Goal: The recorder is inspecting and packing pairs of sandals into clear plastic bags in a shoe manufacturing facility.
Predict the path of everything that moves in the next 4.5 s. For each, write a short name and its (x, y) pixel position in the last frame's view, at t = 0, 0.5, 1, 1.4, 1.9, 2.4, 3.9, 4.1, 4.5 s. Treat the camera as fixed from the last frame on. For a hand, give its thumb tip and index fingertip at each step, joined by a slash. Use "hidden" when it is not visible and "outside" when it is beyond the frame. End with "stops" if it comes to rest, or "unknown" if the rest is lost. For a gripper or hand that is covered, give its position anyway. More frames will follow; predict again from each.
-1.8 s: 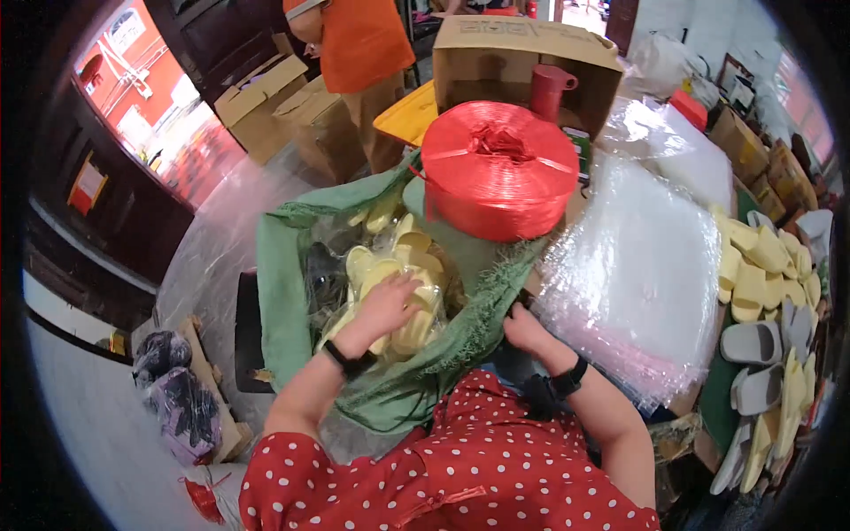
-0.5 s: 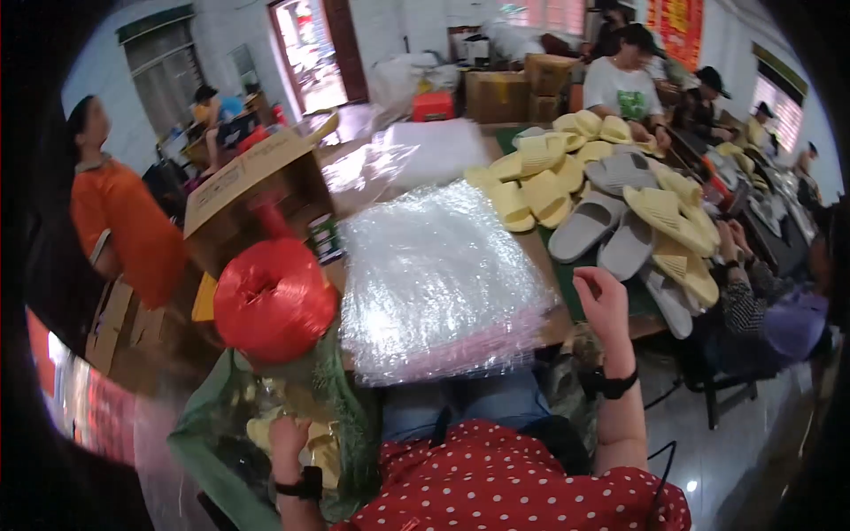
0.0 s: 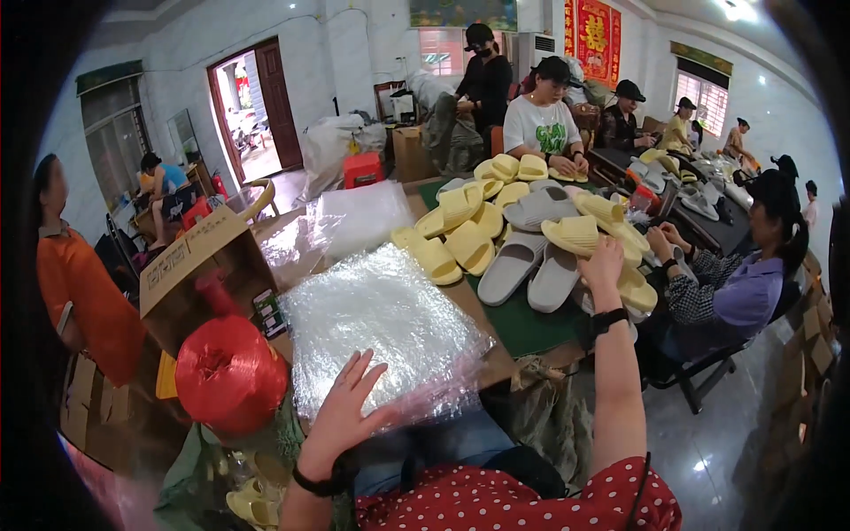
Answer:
pair of yellow sandals: (591, 228) (500, 195) (364, 346) (380, 334) (380, 333) (391, 334) (487, 352) (489, 351) (482, 356)
left hand: (392, 417)/(381, 372) (401, 400)/(382, 367) (404, 397)/(393, 372) (406, 399)/(391, 370) (406, 401)/(385, 377) (408, 400)/(388, 368) (408, 390)/(390, 357) (410, 399)/(398, 365) (372, 364)/(381, 354)
right hand: (583, 256)/(598, 236) (510, 239)/(529, 224) (375, 397)/(384, 372) (397, 374)/(393, 350) (395, 328)/(391, 309) (397, 323)/(398, 317) (508, 355)/(514, 334) (508, 353)/(514, 335) (503, 362)/(508, 338)

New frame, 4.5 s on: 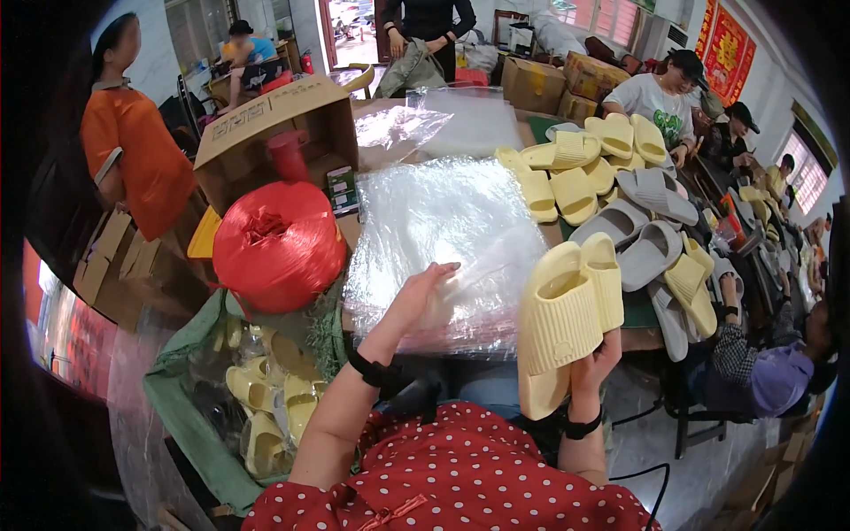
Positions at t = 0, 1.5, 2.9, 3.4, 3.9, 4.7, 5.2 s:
pair of yellow sandals: (567, 311) (458, 232) (457, 243) (457, 243) (458, 238) (456, 238) (456, 245)
clear plastic bag: (449, 260) (459, 246) (456, 255) (456, 252) (458, 241) stops
left hand: (444, 276)/(455, 269) (472, 350)/(500, 332) (380, 287)/(387, 296) (391, 304)/(394, 298) (443, 293)/(438, 260) (442, 303)/(434, 270) (439, 291)/(402, 267)
right hand: (582, 325)/(596, 303) (464, 225)/(475, 229) (550, 282)/(544, 288) (543, 294)/(542, 294) (459, 298)/(460, 267) (446, 297)/(458, 258) (490, 280)/(516, 260)

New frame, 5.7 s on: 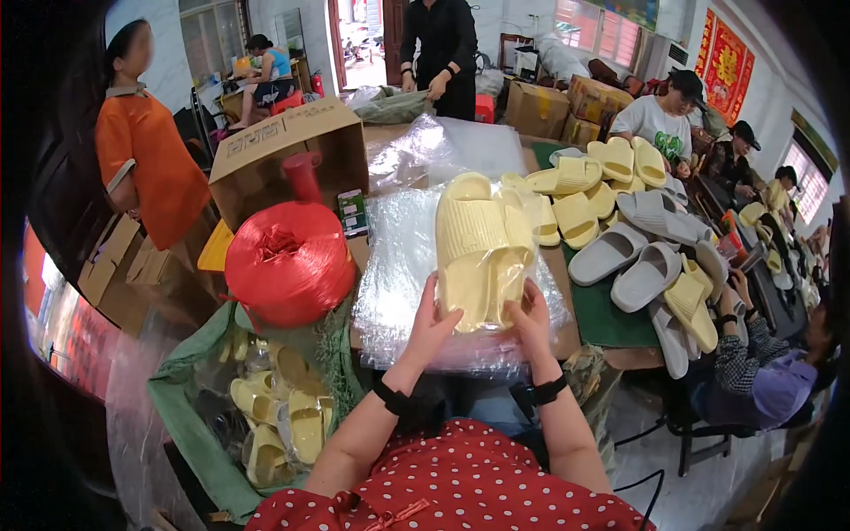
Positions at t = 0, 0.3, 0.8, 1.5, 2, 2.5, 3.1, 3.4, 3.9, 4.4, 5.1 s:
pair of yellow sandals: (483, 252) (485, 247) (479, 260) (233, 271) (268, 386) (278, 394) (279, 409) stops
pair of gray sandals: (627, 263) (627, 263) (627, 263) (627, 263) (627, 263) (627, 263) (627, 263) (627, 263) (622, 264) (595, 223) (497, 243)
clear plastic bag: (483, 248) (485, 243) (479, 253) (233, 267) (268, 383) (279, 390) (280, 405) stops
left hand: (459, 312)/(436, 272) (446, 316)/(428, 273) (458, 328)/(445, 298) (260, 345)/(238, 331) (280, 404)/(272, 395) (308, 361)/(295, 360) (461, 323)/(467, 295) (463, 330)/(462, 301) stops
right hand: (509, 302)/(523, 280) (515, 300)/(521, 278) (492, 307)/(507, 289) (484, 325)/(488, 299) (483, 324)/(486, 299) (488, 327)/(494, 303) (475, 325)/(482, 301) (523, 312)/(535, 297) (627, 288)/(629, 291) (630, 272)/(622, 259) (551, 260)/(546, 249)

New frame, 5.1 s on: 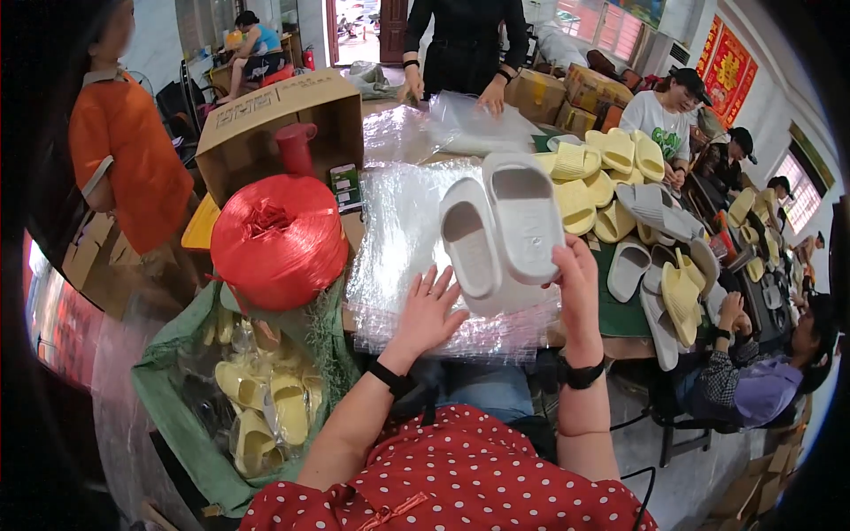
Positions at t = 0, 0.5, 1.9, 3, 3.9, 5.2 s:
pair of gray sandals: (502, 226) (503, 243) (582, 324) (496, 341) (480, 236) (480, 257)
clear plastic bag: (432, 262) (432, 262) (454, 259) (456, 255) (468, 252) (469, 265)
left hand: (465, 312)/(459, 281) (466, 312)/(461, 282) (463, 317)/(464, 286) (454, 284)/(461, 275) (470, 324)/(484, 315) (390, 323)/(404, 304)
right hand: (557, 247)/(551, 236) (546, 267)/(556, 251) (576, 329)/(574, 317) (509, 363)/(512, 347) (474, 237)/(484, 239) (553, 329)/(542, 320)

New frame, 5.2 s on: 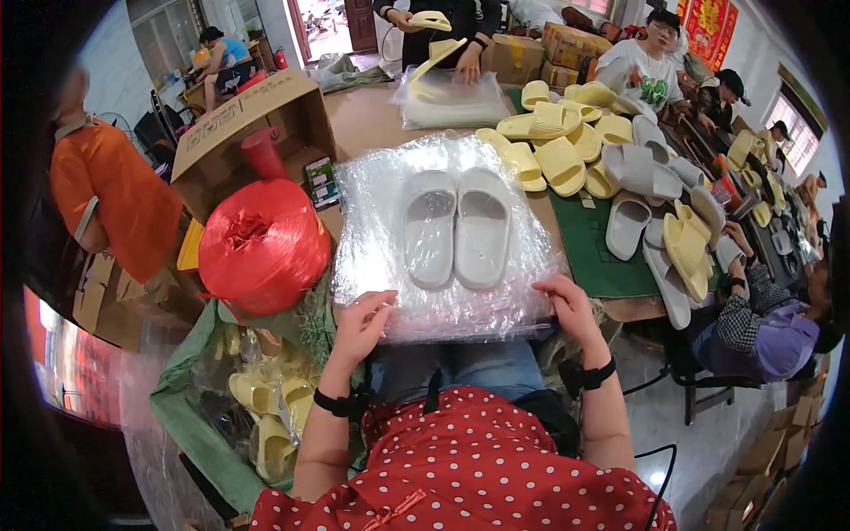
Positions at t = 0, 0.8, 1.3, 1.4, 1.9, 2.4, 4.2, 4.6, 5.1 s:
pair of gray sandals: (457, 228) (457, 228) (457, 239) (456, 237) (454, 231) (449, 225) (454, 221) (453, 222) (473, 202)
clear plastic bag: (454, 242) (457, 242) (458, 235) (456, 234) (455, 229) (449, 224) (454, 220) (453, 218) (473, 195)
left hand: (381, 312)/(391, 292) (389, 292)/(395, 294) (388, 267)/(391, 279) (392, 269)/(391, 283) (392, 274)/(393, 289) (444, 292)/(436, 261) (433, 277)/(405, 247) (436, 276)/(412, 246) (420, 291)/(411, 253)
right hand: (552, 297)/(538, 289) (557, 277)/(558, 283) (555, 260)/(552, 268) (545, 261)/(545, 268) (457, 304)/(450, 281) (453, 304)/(455, 267) (481, 275)/(495, 243) (481, 275)/(506, 242) (495, 274)/(521, 240)

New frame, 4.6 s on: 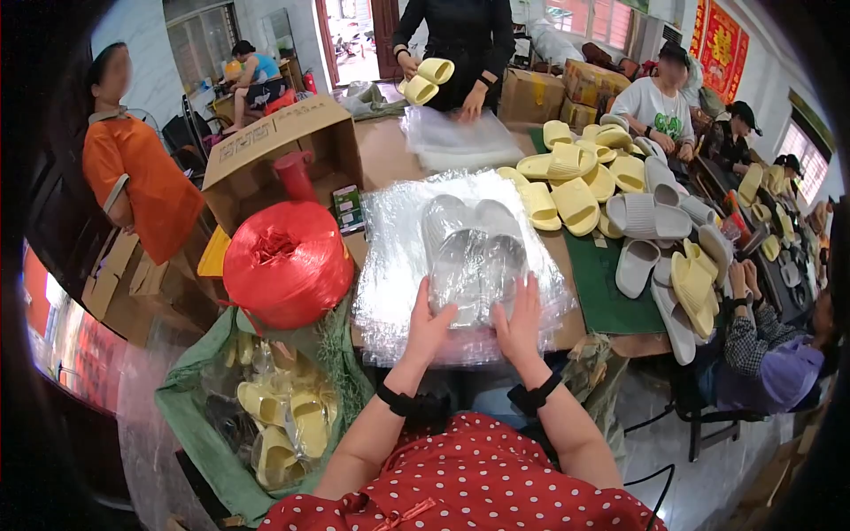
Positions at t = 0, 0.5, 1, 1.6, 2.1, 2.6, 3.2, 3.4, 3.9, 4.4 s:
pair of gray sandals: (473, 256) (493, 238) (485, 256) (177, 369) (231, 387) (238, 367) (247, 384) stops
clear plastic bag: (473, 252) (493, 232) (485, 250) (176, 366) (230, 384) (241, 367) (250, 383) stops
left hand: (453, 306)/(432, 276) (438, 318)/(431, 282) (460, 327)/(455, 300) (206, 416)/(184, 409) (258, 406)/(245, 404) (266, 374)/(238, 361) (399, 296)/(374, 277) (398, 308)/(371, 285) (404, 318)/(379, 278) (441, 345)/(431, 304)
right hand: (496, 308)/(521, 278) (509, 306)/(535, 276) (492, 314)/(516, 290) (511, 297)/(520, 270) (510, 300)/(519, 274) (502, 302)/(519, 276) (526, 282)/(546, 258) (534, 293)/(558, 268) (612, 278)/(639, 265) (675, 263)/(684, 260)

